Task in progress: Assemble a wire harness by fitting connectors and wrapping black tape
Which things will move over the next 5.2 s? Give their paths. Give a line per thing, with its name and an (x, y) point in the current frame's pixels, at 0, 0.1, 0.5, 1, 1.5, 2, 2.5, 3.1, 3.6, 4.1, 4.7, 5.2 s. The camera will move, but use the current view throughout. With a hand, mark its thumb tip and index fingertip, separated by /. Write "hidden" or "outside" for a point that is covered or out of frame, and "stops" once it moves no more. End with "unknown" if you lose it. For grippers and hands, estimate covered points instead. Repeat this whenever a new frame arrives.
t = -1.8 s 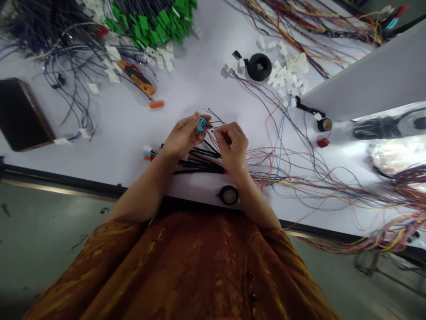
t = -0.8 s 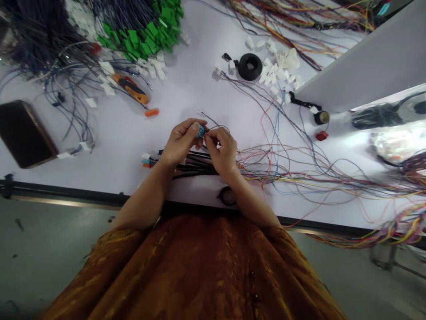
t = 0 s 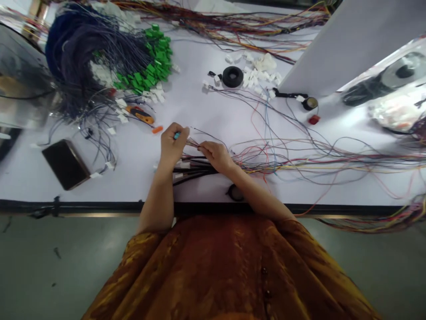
multicolored wire harness with black sleeves: (213, 165) (215, 164) (217, 161) (221, 163) (233, 160) (233, 160) (229, 165) (240, 163) (242, 164) (237, 163) (237, 161) (235, 165)
left hand: (190, 128)/(183, 137) (186, 125)/(179, 136) (182, 132)/(183, 125) (186, 133)/(184, 131) (228, 146)/(226, 144) (220, 146)/(218, 145) (224, 169)/(220, 170) (251, 156)/(246, 162) (262, 142)/(263, 137) (270, 164)/(268, 166) (270, 191)/(263, 188) (227, 146)/(228, 152)
right hand: (199, 147)/(199, 151) (198, 147)/(198, 152) (231, 138)/(226, 134) (246, 186)/(243, 183) (297, 104)/(291, 107) (299, 96)/(298, 93) (274, 166)/(273, 164) (265, 169)/(265, 166) (270, 166)/(269, 168) (272, 162)/(274, 162) (271, 160)/(272, 158) (261, 162)/(260, 153)

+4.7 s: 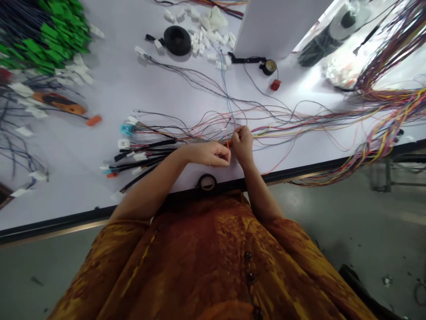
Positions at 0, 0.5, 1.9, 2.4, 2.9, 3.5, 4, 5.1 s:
multicolored wire harness with black sleeves: (200, 142) (190, 147) (157, 157) (169, 158) (171, 154) (170, 156) (175, 151) (188, 147)
small white connector: hidden hidden (108, 163) (141, 168) (137, 164) (138, 167) (152, 166) hidden
left hand: (231, 167)/(225, 165) (163, 125)/(173, 133) (116, 163)/(120, 153) (149, 172)/(157, 174) (129, 160)/(144, 160) (130, 161)/(143, 166) (146, 159)/(156, 164) (177, 143)/(179, 138)
right hand: (235, 135)/(236, 133) (221, 138)/(218, 129) (136, 151)/(134, 154) (139, 163)/(141, 166) (159, 161)/(163, 163) (157, 164)/(164, 168) (165, 162)/(169, 167) (188, 133)/(185, 137)

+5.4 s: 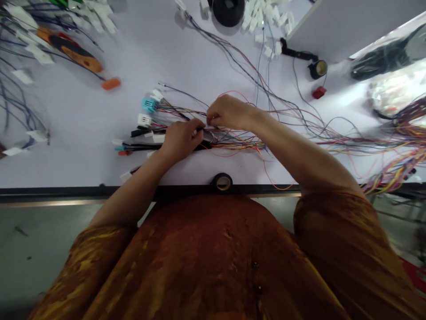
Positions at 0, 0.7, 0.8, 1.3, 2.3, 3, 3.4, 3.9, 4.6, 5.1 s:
left hand: (199, 132)/(202, 127) (199, 133)/(203, 128) (199, 134)/(202, 128) (203, 136)/(203, 132) (199, 135)/(202, 131) (202, 133)/(204, 129) (201, 133)/(203, 128) (200, 132)/(202, 128) (205, 138)/(207, 136) (198, 134)/(198, 133)
right hand: (210, 122)/(207, 126) (222, 129)/(222, 135) (222, 129)/(221, 133) (214, 136)/(214, 134) (222, 122)/(215, 123) (225, 126)/(223, 130) (223, 129)/(220, 131) (219, 136)/(214, 138) (219, 136)/(212, 140) (206, 136)/(204, 135)

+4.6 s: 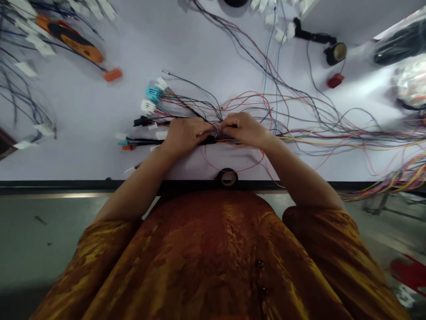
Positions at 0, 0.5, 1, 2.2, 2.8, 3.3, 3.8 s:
multicolored wire harness with black sleeves: (216, 136) (214, 135) (215, 133) (209, 135) stops
small white connector: (196, 123) (193, 123) hidden (188, 108) (191, 110) (189, 109) (194, 112)
left hand: (210, 131)/(212, 130) (203, 126)/(203, 126) (208, 125)/(213, 129) (188, 98)/(193, 100) (189, 96)/(188, 104) (186, 98)/(188, 104) (192, 105)/(191, 106)
right hand: (224, 129)/(218, 133) (211, 129)/(209, 128) (208, 130)/(203, 121) (210, 117)/(210, 118) (208, 119)/(207, 125) (210, 119)/(209, 126) (210, 119)/(209, 128)

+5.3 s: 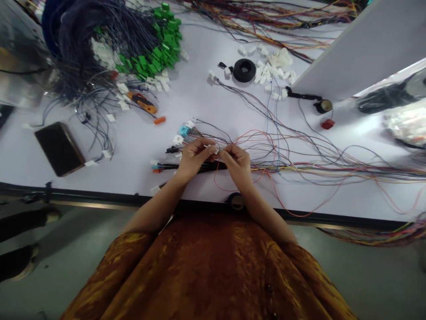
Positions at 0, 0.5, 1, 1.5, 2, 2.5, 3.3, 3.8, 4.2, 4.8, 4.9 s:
multicolored wire harness with black sleeves: (223, 163) (232, 166) (238, 166) (237, 166) (227, 167) (211, 166) (220, 164) stops
small white connector: (215, 149) (193, 138) (191, 138) (192, 139) (211, 152) (206, 147) (198, 139) (204, 143) (193, 131) (190, 128) (190, 126)
left hand: (217, 146)/(214, 145) (194, 131)/(194, 133) (193, 128)/(193, 135) (195, 129)/(193, 137) (214, 140)/(220, 138) (205, 145)/(201, 150) (195, 133)/(200, 137) (202, 139)/(207, 141) (178, 126)/(182, 125) (190, 132)/(184, 126) (190, 140)/(185, 131)
right hand: (220, 151)/(222, 159) (220, 156)/(210, 157) (287, 139)/(287, 141) (293, 144)/(286, 145) (243, 170)/(235, 167) (191, 149)/(189, 148) (217, 137)/(216, 142) (212, 141)/(213, 147) (210, 141)/(207, 148) (199, 127)/(196, 134) (200, 126)/(197, 133)

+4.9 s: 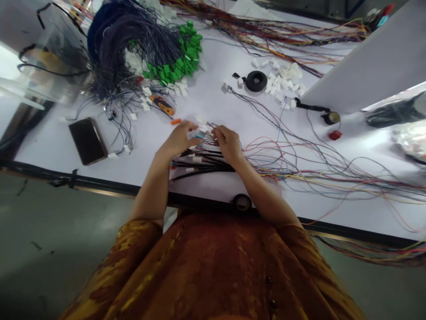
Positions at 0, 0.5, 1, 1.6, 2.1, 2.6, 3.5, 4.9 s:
multicolored wire harness with black sleeves: (228, 164) (230, 162) (232, 166) (236, 169) (234, 168) (235, 168) (236, 168) (232, 164)
teal connector: (198, 137) (204, 136) (211, 130) (218, 125) (220, 125) (220, 124) (206, 128) (206, 130)
small white connector: (204, 128) (204, 118) (202, 121) (225, 114) (225, 112) (225, 114) hidden (207, 119)
left hand: (203, 141)/(199, 132) (209, 124)/(209, 123) (216, 117)/(206, 129) (232, 137)/(228, 143) (234, 138)/(231, 143) (235, 137)/(225, 146) (224, 140)/(219, 142) (224, 140)/(219, 147)
right hand: (214, 128)/(211, 134) (219, 129)/(213, 135) (217, 147)/(216, 151) (226, 145)/(225, 152) (221, 108)/(223, 113) (218, 105)/(225, 112) (228, 156)/(227, 160) (241, 99)/(238, 100)

